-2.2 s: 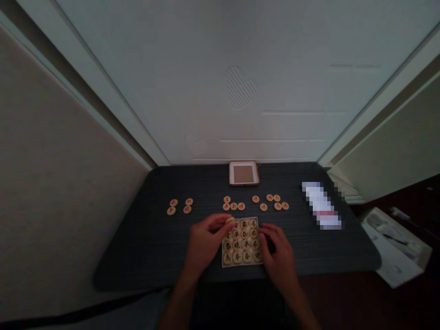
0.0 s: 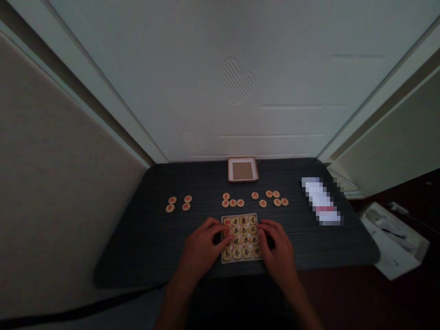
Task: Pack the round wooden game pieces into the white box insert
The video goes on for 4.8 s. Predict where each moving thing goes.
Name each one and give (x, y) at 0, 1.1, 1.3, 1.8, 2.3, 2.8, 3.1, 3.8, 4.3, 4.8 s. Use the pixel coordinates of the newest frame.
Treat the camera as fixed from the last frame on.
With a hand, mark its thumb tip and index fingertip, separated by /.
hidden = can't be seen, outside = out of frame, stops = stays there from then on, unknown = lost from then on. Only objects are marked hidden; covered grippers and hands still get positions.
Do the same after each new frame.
round wooden piece with red character: (188, 199) (188, 199) (188, 199) (188, 199) (188, 199) (188, 199) (188, 199) (188, 199) (190, 198) (207, 205)
left hand: (231, 236)/(230, 232) (227, 226)/(229, 220) (229, 232)/(231, 223) (225, 225)/(227, 219) (225, 226)/(228, 221) (225, 227)/(227, 220) (222, 223)/(224, 217) (219, 223)/(220, 216) (204, 211)/(197, 199) (209, 211)/(209, 202)

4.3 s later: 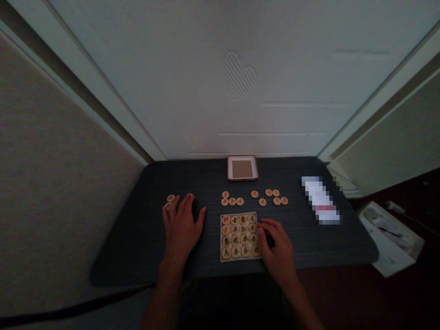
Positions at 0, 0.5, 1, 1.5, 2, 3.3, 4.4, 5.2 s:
round wooden piece with red character: (189, 196) (207, 204) (209, 208) (217, 217) (223, 218) (233, 238) (226, 243) (226, 241)
left hand: (204, 209)/(197, 197) (209, 209)/(208, 200) (211, 210)/(212, 203) (219, 218)/(216, 216) (223, 223)/(223, 215) (216, 232)/(219, 228) (222, 239)/(223, 237) (191, 213)/(191, 212)
right hand: (263, 232)/(257, 226) (263, 232)/(258, 226) (263, 232)/(258, 227) (263, 232)/(258, 226) (263, 232)/(258, 227) (235, 240)/(231, 236) (232, 248)/(225, 246) (275, 223)/(275, 218)

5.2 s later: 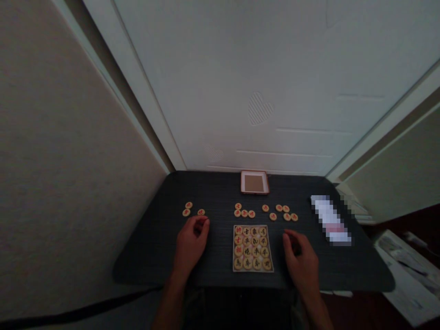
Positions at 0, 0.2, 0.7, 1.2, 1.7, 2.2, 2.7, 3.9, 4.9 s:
round wooden piece with red character: (286, 209) (286, 209) (286, 209) (286, 209) (286, 210) (289, 204) (290, 210) (258, 246) (255, 243)
left hand: (209, 220)/(207, 220) (227, 234)/(222, 235) (238, 247)/(236, 250) (238, 246)/(235, 250) (236, 245)/(233, 251) (235, 244)/(232, 250) (236, 242)/(237, 241) (237, 244)/(240, 233) (255, 250)/(256, 243)
right hand: (286, 238)/(285, 234) (285, 237)/(284, 234) (287, 239)/(285, 235) (289, 237)/(286, 232) (288, 205)/(287, 206) (288, 204)/(288, 202) (288, 209)/(288, 207) (255, 248)/(251, 245) (260, 248)/(254, 236)

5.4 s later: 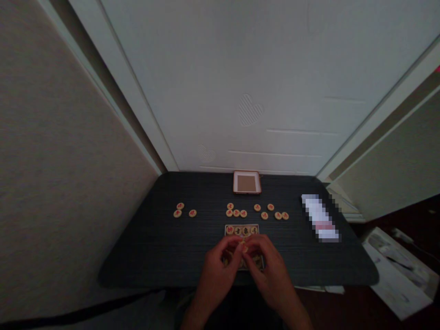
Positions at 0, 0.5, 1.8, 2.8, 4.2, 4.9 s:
round wooden piece with red character: (244, 244) (244, 249) (231, 260) stops
left hand: (243, 245)/(245, 242) (241, 245)/(243, 248) (228, 260)/(227, 264) (229, 257)/(227, 261) (228, 249)/(226, 240) (230, 248)/(227, 238)
right hand: (247, 253)/(243, 251) (246, 256)/(241, 244) (235, 259)/(230, 260) (236, 260)/(230, 256) (260, 245)/(259, 242) (261, 244)/(260, 242)

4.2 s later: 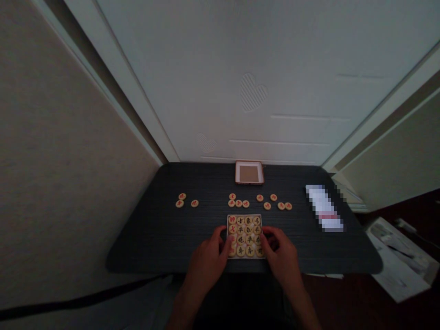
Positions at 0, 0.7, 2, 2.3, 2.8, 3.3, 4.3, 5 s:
round wooden piece with red character: (181, 196) (181, 196) (181, 196) (181, 196) (181, 196) (192, 196) (211, 195) (213, 195)
round wooden piece with red character: (179, 204) (179, 204) (179, 204) (179, 204) (181, 203) (189, 203) (205, 202) (205, 202)
round wooden piece with red character: (195, 204) (195, 204) (195, 204) (195, 204) (195, 204) (195, 204) (211, 204) (212, 203)
left hand: (230, 238)/(227, 230) (232, 238)/(229, 228) (229, 238)/(229, 228) (203, 211)/(200, 204) (186, 207)/(183, 200) unknown

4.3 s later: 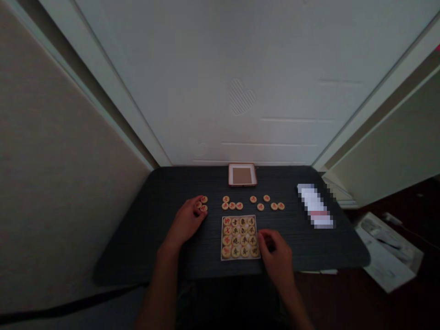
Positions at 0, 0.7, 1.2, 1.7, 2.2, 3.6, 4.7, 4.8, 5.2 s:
round wooden piece with red character: (225, 199) (225, 199) (226, 199) (222, 197) (221, 199) (234, 203) (242, 218) (244, 219) (237, 222)
left hand: (205, 211)/(203, 198) (205, 211)/(203, 198) (222, 203)/(231, 199) (222, 199)/(226, 195) (222, 203)/(223, 196) (234, 202)/(237, 199) (240, 221)/(243, 213) (236, 218)/(239, 212) (229, 228)/(232, 223)
right hand: (260, 236)/(258, 236) (260, 236)/(258, 236) (259, 236)/(258, 236) (260, 236)/(257, 236) (260, 236)/(257, 236) (260, 236)/(258, 236) (244, 224)/(244, 217) (245, 222)/(242, 216) (240, 223)/(237, 222)

